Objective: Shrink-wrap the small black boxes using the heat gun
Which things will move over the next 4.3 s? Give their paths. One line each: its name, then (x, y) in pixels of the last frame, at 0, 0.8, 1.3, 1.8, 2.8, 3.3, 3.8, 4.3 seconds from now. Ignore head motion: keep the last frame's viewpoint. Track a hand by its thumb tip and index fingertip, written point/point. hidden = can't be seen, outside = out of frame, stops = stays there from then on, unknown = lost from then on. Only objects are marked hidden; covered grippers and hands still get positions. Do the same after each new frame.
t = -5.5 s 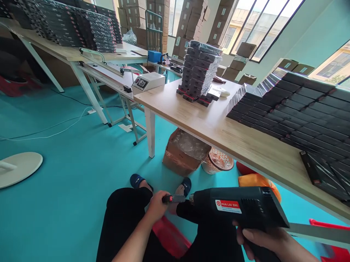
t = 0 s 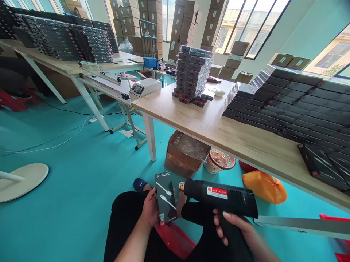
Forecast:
black heat gun: (224, 199) (207, 179) (192, 214) (195, 173) (208, 176) (203, 218) (220, 206) (211, 198)
small black cable box: (166, 197) (168, 202) (166, 196) (166, 200) hidden (161, 192) (157, 189) (156, 189)
left hand: (160, 188)/(167, 185) (164, 189)/(171, 191) (164, 194)/(164, 186) (163, 192)/(163, 185) unknown
right hand: (221, 211)/(212, 213) (200, 194)/(197, 196) (199, 235)/(202, 238) (196, 189)/(196, 190) (208, 200)/(208, 199) (209, 240)/(208, 241) (213, 224)/(208, 225) (205, 217)/(201, 217)

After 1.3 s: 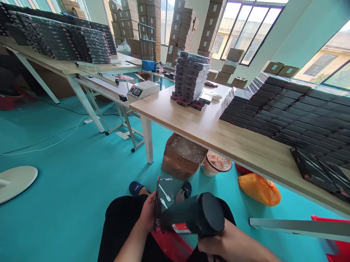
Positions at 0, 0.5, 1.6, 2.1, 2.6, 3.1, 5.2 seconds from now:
black heat gun: (191, 217) (195, 176) (207, 179) (203, 221) (219, 209) (211, 201) (208, 201)
small black cable box: (165, 199) (164, 203) hidden (160, 195) (156, 191) (155, 192) (164, 202)
right hand: (199, 239)/(203, 242) (196, 192)/(196, 193) (208, 203)/(208, 202) (209, 244)/(208, 245) (213, 227)/(207, 228) (205, 220)/(200, 220) (205, 212)/(200, 213)

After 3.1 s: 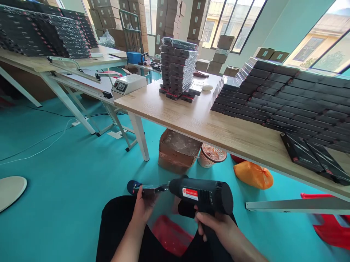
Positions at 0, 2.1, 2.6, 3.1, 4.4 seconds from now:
black heat gun: (203, 195) (201, 195) (188, 204) (216, 203) (186, 202)
small black cable box: (150, 191) (160, 201) (156, 201) (152, 202) (158, 194)
left hand: (145, 187)/(148, 184) (158, 201)/(156, 198) unknown
right hand: (198, 216)/(194, 215) (198, 207)/(194, 208) (197, 232)/(196, 228) (218, 209)/(209, 213) (190, 218)/(189, 220)

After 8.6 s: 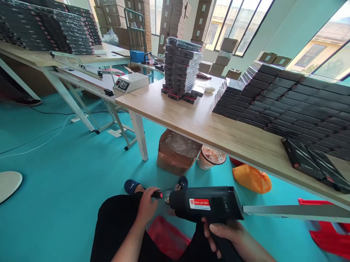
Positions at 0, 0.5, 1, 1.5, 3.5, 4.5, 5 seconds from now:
black heat gun: (208, 204) (198, 200) (211, 194) (209, 198) (201, 195) (188, 189) (193, 214)
small black cable box: (157, 195) (158, 197) (160, 197) (161, 197) (153, 202) (153, 200) (149, 194)
left hand: (158, 201)/(159, 190) (159, 201)/(161, 192) (156, 197)/(158, 192) (158, 200)/(159, 195) (148, 187)/(157, 186) (149, 186)/(155, 186) (144, 187)/(149, 186)
right hand: (211, 221)/(203, 220) (196, 220)/(195, 220) (205, 211)/(203, 211) (205, 215)/(202, 214) (199, 211)/(196, 212) (190, 215)/(188, 213) (195, 235)/(191, 236)

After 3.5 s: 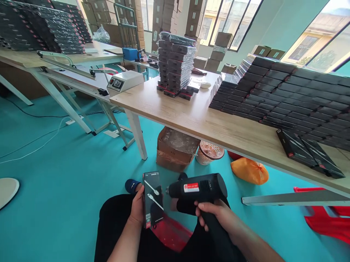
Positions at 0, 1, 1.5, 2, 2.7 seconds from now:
black heat gun: (200, 188) (186, 183) (192, 207) (219, 203) (215, 201)
small black cable box: (153, 199) (153, 196) (149, 192) stops
left hand: (147, 185)/(156, 183) (148, 184)/(154, 183) (144, 185)/(149, 184) (140, 186)/(144, 182) (143, 194)/(146, 188)
right hand: (198, 203)/(195, 205) (189, 207)/(187, 206) (195, 226)/(191, 228) (221, 219)/(213, 220) (218, 219)/(211, 221)

